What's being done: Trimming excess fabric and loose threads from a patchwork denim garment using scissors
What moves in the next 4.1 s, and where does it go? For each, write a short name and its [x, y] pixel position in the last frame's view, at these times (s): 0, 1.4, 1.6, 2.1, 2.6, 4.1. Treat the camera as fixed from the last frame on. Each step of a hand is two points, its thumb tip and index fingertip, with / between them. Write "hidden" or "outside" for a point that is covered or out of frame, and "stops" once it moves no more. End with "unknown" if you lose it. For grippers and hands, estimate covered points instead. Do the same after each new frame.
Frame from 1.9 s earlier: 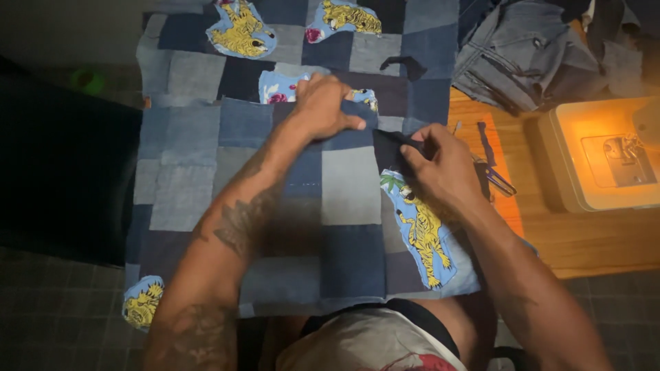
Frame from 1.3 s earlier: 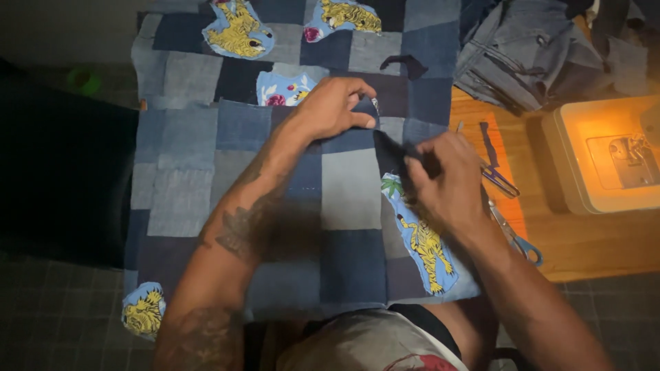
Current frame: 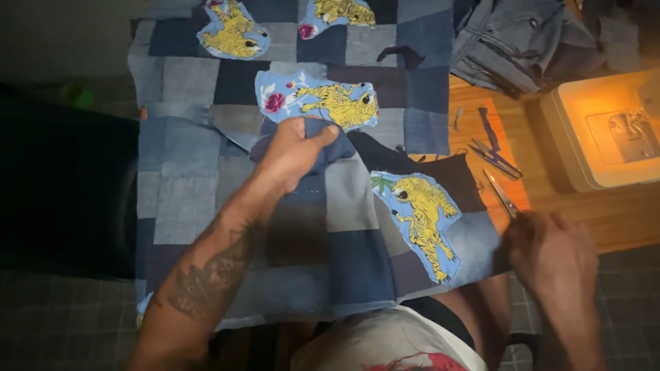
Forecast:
patchwork denim panel with tiger appliqués: [309, 227] [303, 252] [299, 257] [316, 233] [312, 230] [314, 227]
purple thread snips: [496, 160] [464, 217] [465, 219] [475, 101] [420, 189] [397, 193]
left hand: [335, 126]/[340, 122] [348, 214]/[404, 213] [367, 228]/[396, 217] [407, 173]/[408, 133] [383, 183]/[393, 152] [383, 191]/[397, 160]
right hand: [521, 228]/[522, 224] [449, 233]/[478, 199] [468, 231]/[468, 215] [450, 101]/[465, 78] [417, 205]/[424, 188] [391, 200]/[404, 206]

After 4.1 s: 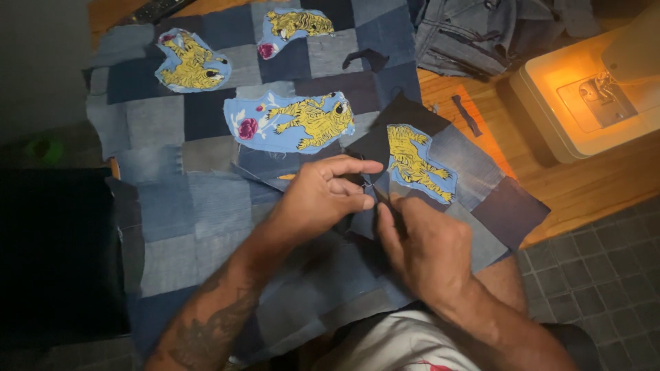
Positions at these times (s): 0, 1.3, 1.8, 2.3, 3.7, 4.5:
purple thread snips: [387, 204] [401, 155] [395, 195] [398, 200] stops
left hand: [372, 203]/[381, 169] [358, 197]/[378, 171] [368, 202]/[381, 160] [374, 204]/[391, 162] [373, 209]/[391, 154] [372, 209]/[391, 152]
right hand: [383, 211]/[396, 214] [382, 158]/[386, 161] [391, 204]/[394, 208] [393, 204]/[397, 212] stops

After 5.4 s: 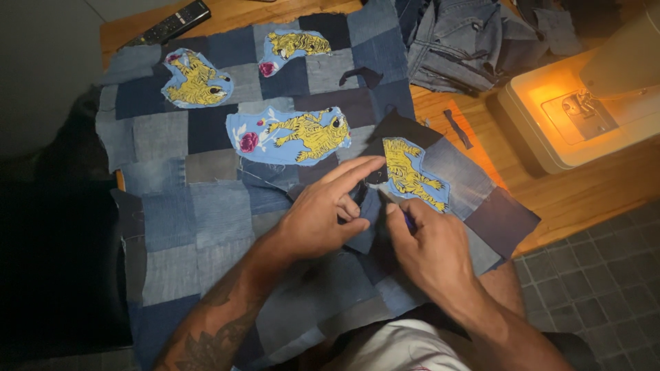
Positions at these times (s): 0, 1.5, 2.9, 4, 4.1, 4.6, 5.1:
purple thread snips: [398, 209] [349, 134] [424, 86] [438, 136] [418, 169] [386, 198] [381, 201]
left hand: [367, 223]/[383, 159] [316, 239]/[313, 169] [320, 169]/[322, 152] [344, 209]/[365, 159] [346, 216]/[367, 165] [355, 225]/[380, 167] [360, 223]/[385, 168]
right hand: [394, 210]/[400, 221] [331, 147]/[336, 147] [370, 112]/[409, 115] [417, 146]/[443, 145] [410, 185]/[418, 157] [401, 217]/[396, 186] [408, 217]/[386, 188]

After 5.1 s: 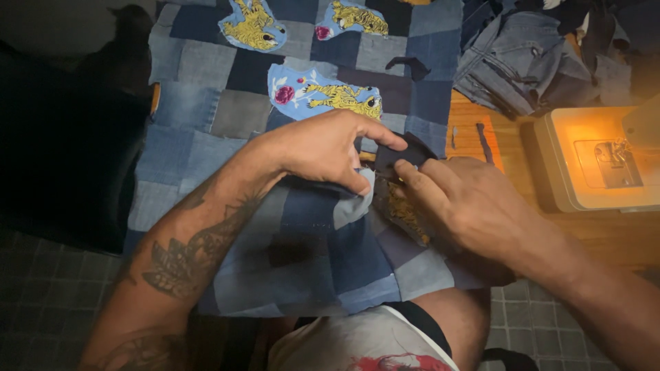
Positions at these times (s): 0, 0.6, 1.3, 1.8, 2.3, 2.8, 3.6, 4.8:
left hand: [366, 190]/[406, 148] [367, 193]/[408, 150] [361, 194]/[406, 147] [361, 193]/[407, 146] [361, 196]/[409, 145] [361, 198]/[412, 144] [359, 198]/[410, 143] [355, 200]/[413, 144]
right hand: [413, 200]/[401, 166] [414, 194]/[396, 170] [418, 198]/[396, 172] [420, 200]/[399, 174] [419, 203]/[398, 176] [420, 204]/[399, 177] [420, 203]/[396, 178] [418, 212]/[398, 182]

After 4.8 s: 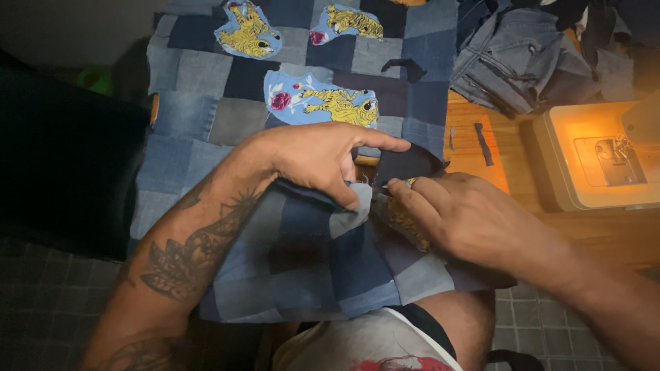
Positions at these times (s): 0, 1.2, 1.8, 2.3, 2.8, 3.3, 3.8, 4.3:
patchwork denim panel with tiger appliqués: [306, 227] [308, 229] [311, 231] [309, 208] [315, 215] [312, 212] [304, 207] [307, 213]
purple thread snips: [382, 190] [509, 172] [528, 214] [537, 166] [428, 198] [423, 194] [496, 170] [491, 190]
left hand: [352, 204]/[409, 147] [346, 194]/[379, 151] [308, 189]/[311, 179] [362, 89]/[345, 90] [366, 106]/[358, 110] [342, 95]/[330, 100] [331, 77]/[321, 79] [373, 137]/[364, 128]
right hand: [416, 215]/[395, 186] [448, 163]/[492, 172] [463, 191]/[507, 216] [453, 162]/[506, 181] [401, 179]/[428, 198] [375, 223]/[414, 194] [455, 179]/[482, 188] [453, 204]/[481, 208]

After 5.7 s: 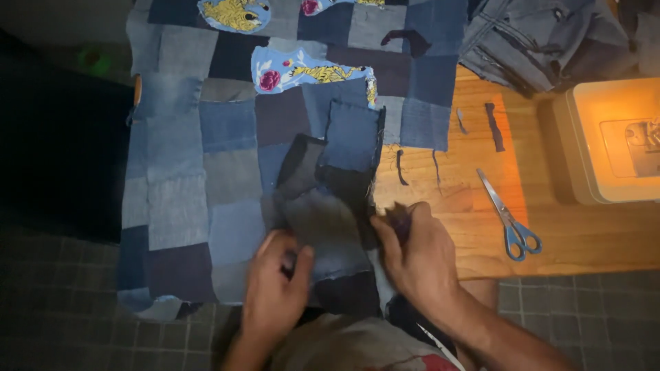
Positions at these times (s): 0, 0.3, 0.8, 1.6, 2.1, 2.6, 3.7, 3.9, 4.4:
patchwork denim panel with tiger appliqués: [263, 211] [264, 207] [264, 206] [262, 204] [263, 201] [287, 198] [262, 198] stops
purple thread snips: [397, 220] [405, 186] [424, 182] [417, 187] [387, 194] hidden [341, 209] [395, 180] [432, 125]
left hand: [307, 248]/[303, 250] [304, 289]/[304, 288] [272, 214]/[254, 237] [360, 149]/[309, 127] [316, 198]/[307, 188] [495, 229]/[500, 175] [311, 81]/[330, 97] [365, 125]/[339, 116] [352, 163]/[352, 151]
right hand: [378, 223]/[404, 222] [386, 207]/[395, 198] [397, 194]/[430, 198] [397, 196]/[420, 194] [375, 193]/[386, 183] [497, 207]/[537, 211] [330, 215]/[347, 206] [371, 174]/[382, 176] [388, 144]/[409, 136]

